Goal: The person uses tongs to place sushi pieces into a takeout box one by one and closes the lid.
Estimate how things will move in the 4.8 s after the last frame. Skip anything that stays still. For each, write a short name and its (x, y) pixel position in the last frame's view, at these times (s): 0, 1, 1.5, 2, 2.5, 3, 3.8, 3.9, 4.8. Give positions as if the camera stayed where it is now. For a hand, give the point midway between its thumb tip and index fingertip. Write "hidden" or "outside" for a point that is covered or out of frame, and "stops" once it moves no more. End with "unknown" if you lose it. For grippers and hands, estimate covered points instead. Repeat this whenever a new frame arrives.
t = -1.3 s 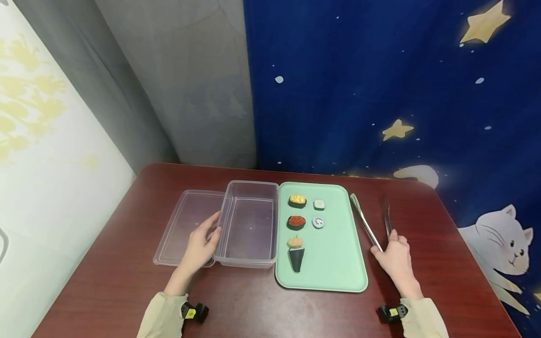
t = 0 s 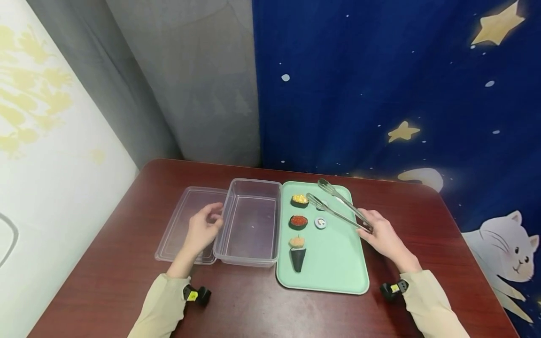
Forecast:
metal tongs: (342, 208) (328, 208) (328, 209) (330, 209) (333, 201) (323, 192) (285, 192) (281, 193) (268, 194)
yellow corn-topped sushi: (299, 201) (299, 201) (301, 201) (303, 201) (303, 191) (290, 183) (254, 189) (250, 191) (243, 198)
left hand: (216, 213) (220, 201) stops
right hand: (354, 220) (340, 217) (339, 217) (342, 217) (346, 209) (338, 200) (299, 196) (294, 196) (282, 192)

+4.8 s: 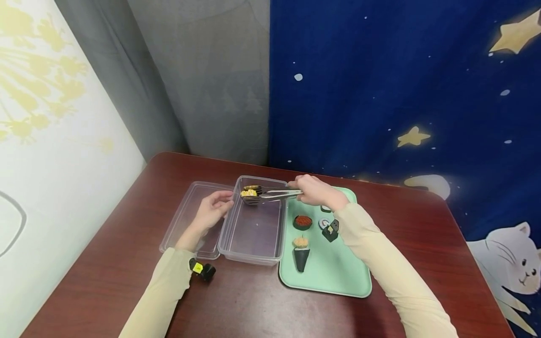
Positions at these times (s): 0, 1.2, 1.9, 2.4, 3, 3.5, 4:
metal tongs: (275, 193) (291, 190) (337, 200) (351, 208) (355, 211) (356, 208) (348, 199)
small square green-centered sushi roll: (326, 209) (326, 209) (326, 209) (326, 209) (328, 205) (329, 200) (319, 193)
right hand: (288, 192) (306, 191) (354, 208) (367, 220) (371, 221) (372, 219) (364, 208)

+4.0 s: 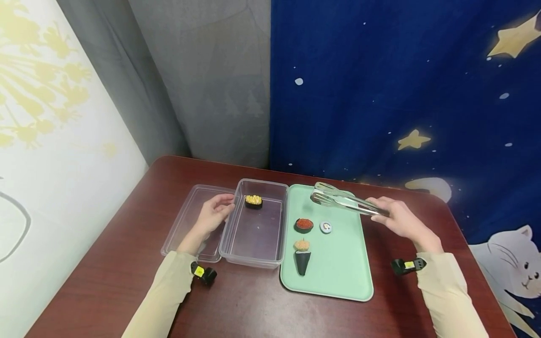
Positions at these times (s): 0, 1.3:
metal tongs: (348, 202) (293, 193)
small square green-centered sushi roll: (320, 195) (270, 199)
right hand: (365, 211) (308, 187)

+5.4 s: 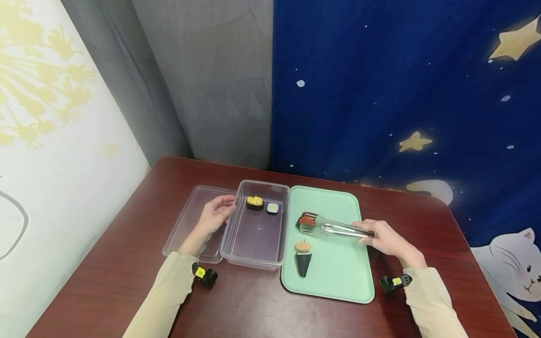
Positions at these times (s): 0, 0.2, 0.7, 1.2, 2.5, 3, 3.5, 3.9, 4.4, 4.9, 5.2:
metal tongs: (336, 227) (338, 224) (341, 212) (327, 202) (277, 208) (274, 211) (272, 211) (273, 211) (282, 207) (315, 206) (329, 214)
red roe-topped sushi: (306, 223) (308, 219) (308, 206) (294, 198) (248, 213) (247, 218) stops
right hand: (352, 234) (355, 231) (357, 219) (344, 208) (292, 212) (289, 211) (286, 208) (287, 207) (299, 206) (328, 211) (345, 221)

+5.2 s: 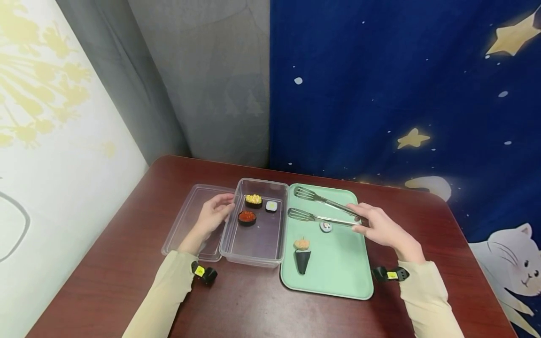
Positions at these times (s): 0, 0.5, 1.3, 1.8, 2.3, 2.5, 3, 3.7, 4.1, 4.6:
metal tongs: (328, 211) (348, 226) (357, 237) (357, 236) (360, 232) (359, 225) (346, 213) (314, 206) (301, 206) (290, 205)
small round white sushi roll: (325, 226) (325, 226) (325, 226) (325, 226) (327, 220) (325, 215) (312, 202) (281, 201) (269, 205) (264, 213)
right hand: (344, 218) (364, 238) (374, 248) (373, 248) (375, 244) (375, 240) (362, 223) (331, 211) (317, 207) (307, 202)

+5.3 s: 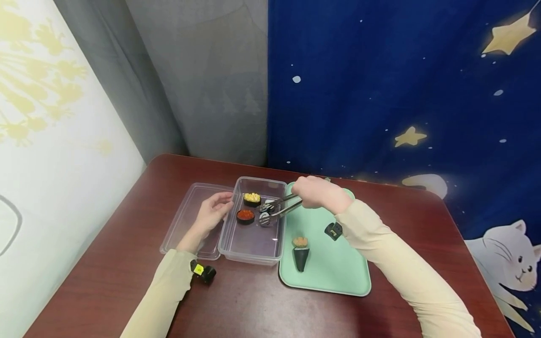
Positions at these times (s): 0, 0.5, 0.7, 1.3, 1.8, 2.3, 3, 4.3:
metal tongs: (283, 206) (282, 206) (283, 206) (298, 205) (327, 220) (341, 248) (335, 263) (335, 265)
right hand: (300, 200) (297, 201) (298, 201) (317, 204) (347, 227) (359, 256) (352, 272) (352, 280)

